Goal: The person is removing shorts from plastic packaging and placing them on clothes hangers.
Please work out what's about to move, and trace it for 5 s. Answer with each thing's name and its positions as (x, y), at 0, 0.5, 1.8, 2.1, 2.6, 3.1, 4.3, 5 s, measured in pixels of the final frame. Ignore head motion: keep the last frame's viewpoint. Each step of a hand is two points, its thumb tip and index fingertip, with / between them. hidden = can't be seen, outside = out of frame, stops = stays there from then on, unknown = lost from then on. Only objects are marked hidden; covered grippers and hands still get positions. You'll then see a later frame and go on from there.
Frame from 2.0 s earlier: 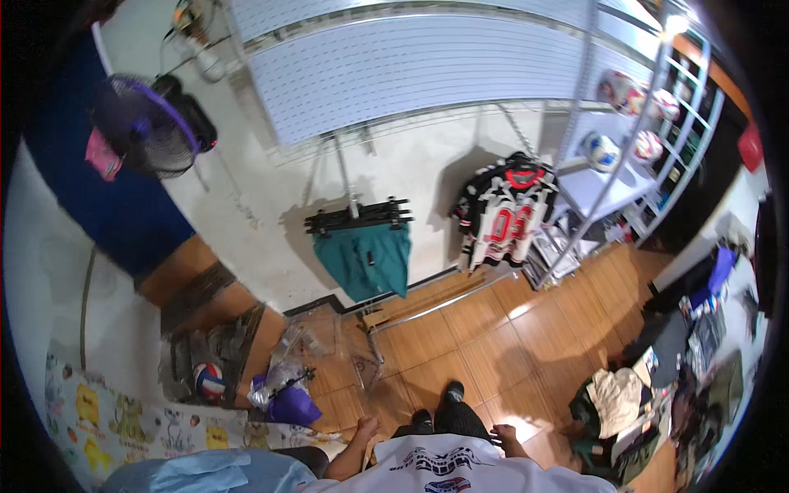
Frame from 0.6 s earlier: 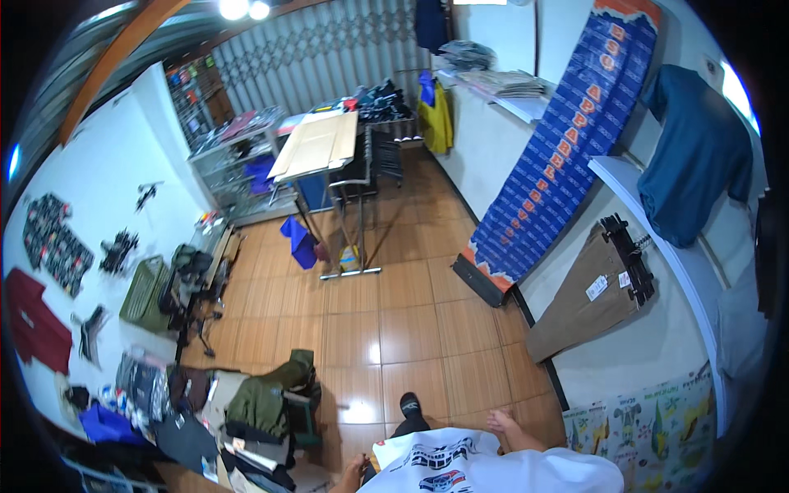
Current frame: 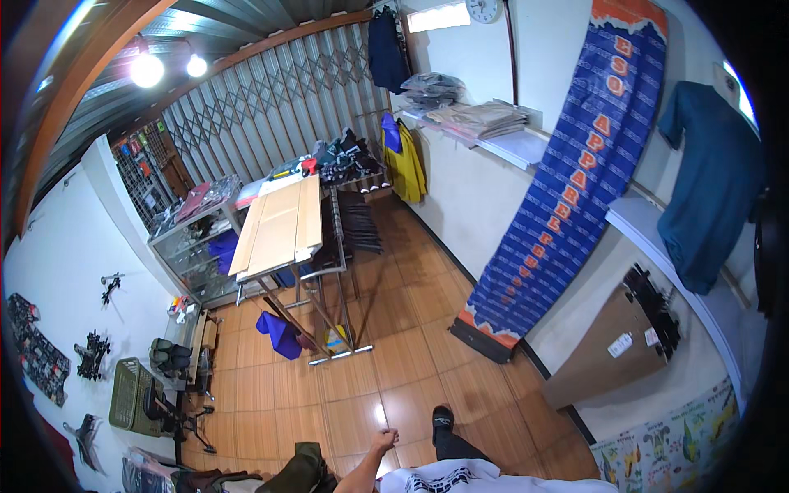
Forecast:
folded beige shorts: (451, 113) (451, 113) (451, 113) (451, 113) (451, 113) (456, 118) (396, 166) (313, 219)
clear plastic zip bag with red strip: (449, 115) (449, 115) (449, 115) (449, 115) (449, 115) (454, 119) (396, 172) (317, 228)
left hand: (395, 430)/(398, 431) (330, 412)/(334, 416) (414, 186)/(414, 187) (420, 146)/(420, 147) (434, 119)/(432, 114) (440, 121)/(437, 116) (379, 174)/(370, 168) (299, 244)/(285, 244)
right hand: (493, 457)/(494, 456) (481, 363)/(480, 364) (452, 213)/(454, 215) (442, 160)/(444, 158) (434, 122)/(441, 119) (437, 120)/(447, 115) (411, 179)/(412, 179) (336, 232)/(332, 232)

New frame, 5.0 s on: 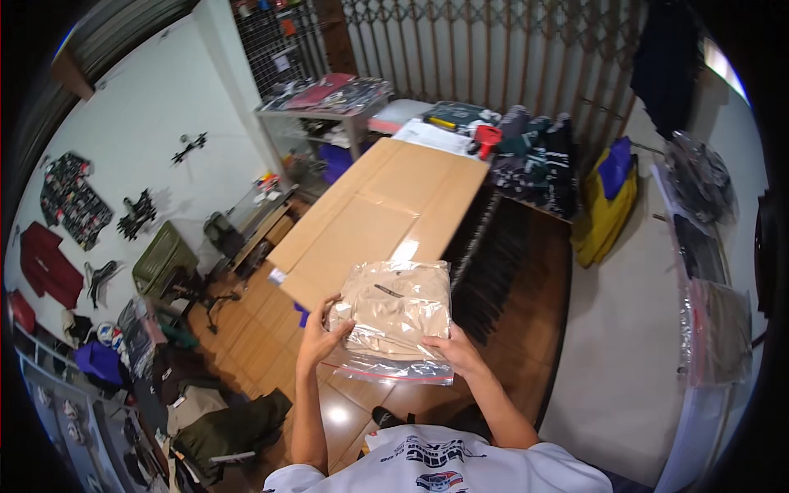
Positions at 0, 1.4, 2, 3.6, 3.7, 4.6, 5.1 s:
folded beige shorts: (394, 311) (380, 246) (384, 234) stops
clear plastic zip bag with red strip: (394, 322) (366, 249) (366, 239) stops
left hand: (354, 324)/(340, 298) (331, 264)/(327, 250) (333, 258)/(332, 242) (374, 290)/(380, 283) (375, 290)/(380, 283) (358, 284)/(360, 276) (346, 284)/(348, 275)
right hand: (423, 339)/(424, 321) (395, 274)/(408, 267) (382, 303)/(387, 303) (389, 305)/(388, 306) (390, 306)/(389, 308) (374, 299)/(387, 302) (368, 297)/(386, 300)

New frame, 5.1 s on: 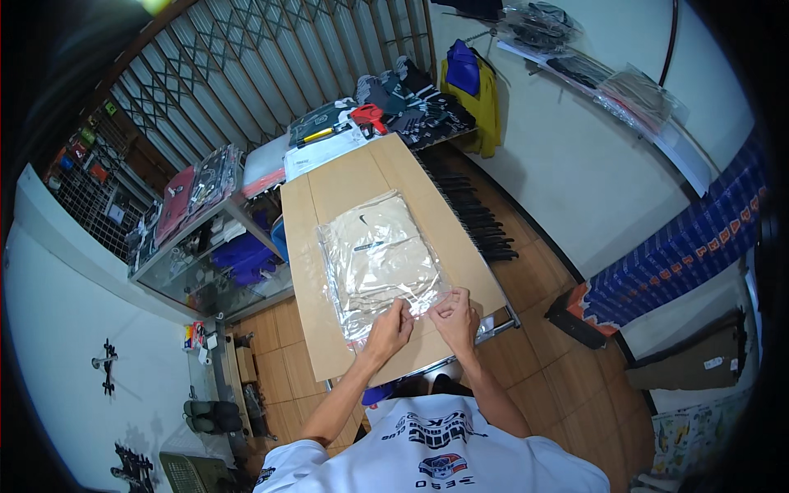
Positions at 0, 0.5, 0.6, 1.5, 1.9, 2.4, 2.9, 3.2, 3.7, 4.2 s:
left hand: (410, 319)/(404, 309) (387, 307)/(380, 298) (391, 315)/(384, 305) (330, 279)/(325, 270) (322, 281)/(318, 273) (356, 325)/(339, 314) (357, 318)/(340, 316) (346, 332)/(336, 328) (352, 344)/(349, 341) (350, 276)/(343, 271)
right hand: (436, 308)/(452, 293) (436, 310)/(451, 292) (435, 310)/(451, 293) (432, 314)/(448, 292) (433, 313)/(445, 298) (446, 295)/(450, 303) (449, 289)/(449, 304) (451, 288)/(450, 302) (413, 327)/(416, 319) (392, 309)/(388, 288)

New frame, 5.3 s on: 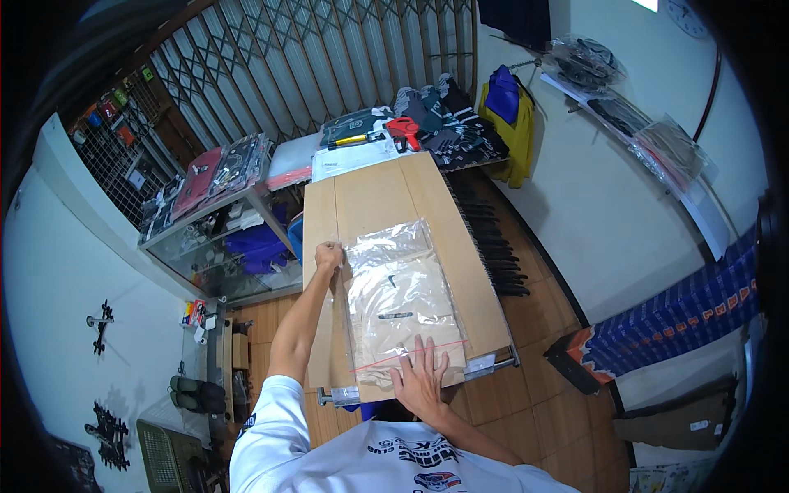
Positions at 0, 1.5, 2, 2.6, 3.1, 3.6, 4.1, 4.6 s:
clear plastic zip bag with red strip: (399, 299) (157, 350) (179, 382) (190, 292) (215, 231) (242, 180) (276, 144) (290, 143)
left hand: (341, 245)/(332, 248) (134, 349)/(139, 348) (148, 353)/(154, 356) (172, 286)/(179, 287) (205, 226)/(210, 226) (243, 165)/(248, 165) (270, 127)/(274, 130) (276, 127)/(278, 129)
right hand: (395, 373)/(402, 353) (269, 375)/(289, 341) (227, 330)/(229, 332) (244, 252)/(245, 259) (268, 205)/(269, 210) (285, 161)/(286, 165) (315, 113)/(317, 117) (299, 149)/(305, 135)

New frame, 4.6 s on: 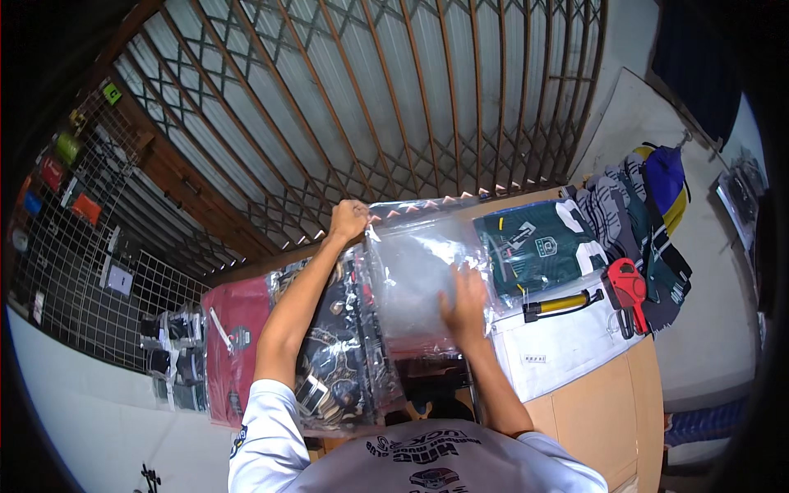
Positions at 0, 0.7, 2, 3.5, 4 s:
clear plastic zip bag with red strip: (425, 279) (427, 278) (426, 304) hidden hidden
left hand: (367, 212)/(368, 214) (419, 339)/(412, 330) (379, 473)/(383, 454) outside outside
right hand: (445, 294)/(459, 267) (423, 335)/(429, 311) (447, 457)/(451, 450) outside outside

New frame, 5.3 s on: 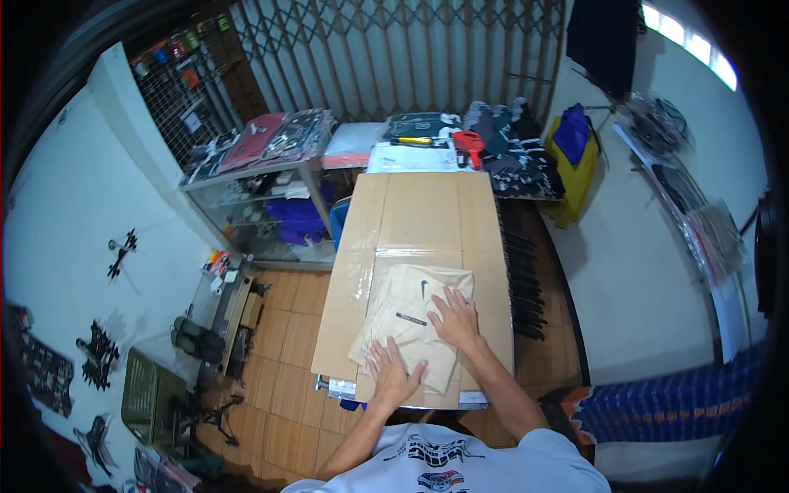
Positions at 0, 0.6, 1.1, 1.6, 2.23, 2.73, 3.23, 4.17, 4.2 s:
folded beige shorts: (413, 323) (424, 291) (426, 282) (428, 303) (425, 325) (429, 318) stops
left hand: (425, 364)/(392, 340) (393, 285)/(388, 260) (391, 260)/(387, 252) (385, 363)/(392, 355) (374, 400)/(380, 390) (363, 441)/(362, 435) outside (258, 471)/(260, 469) (258, 472)/(260, 471)
right hand: (430, 315)/(435, 297) (416, 341)/(434, 316) (411, 328)/(419, 305) (503, 340)/(483, 336) (484, 384)/(502, 377) (404, 431)/(409, 423) (397, 424)/(396, 424) (314, 408)/(316, 409) (310, 405)/(312, 406)

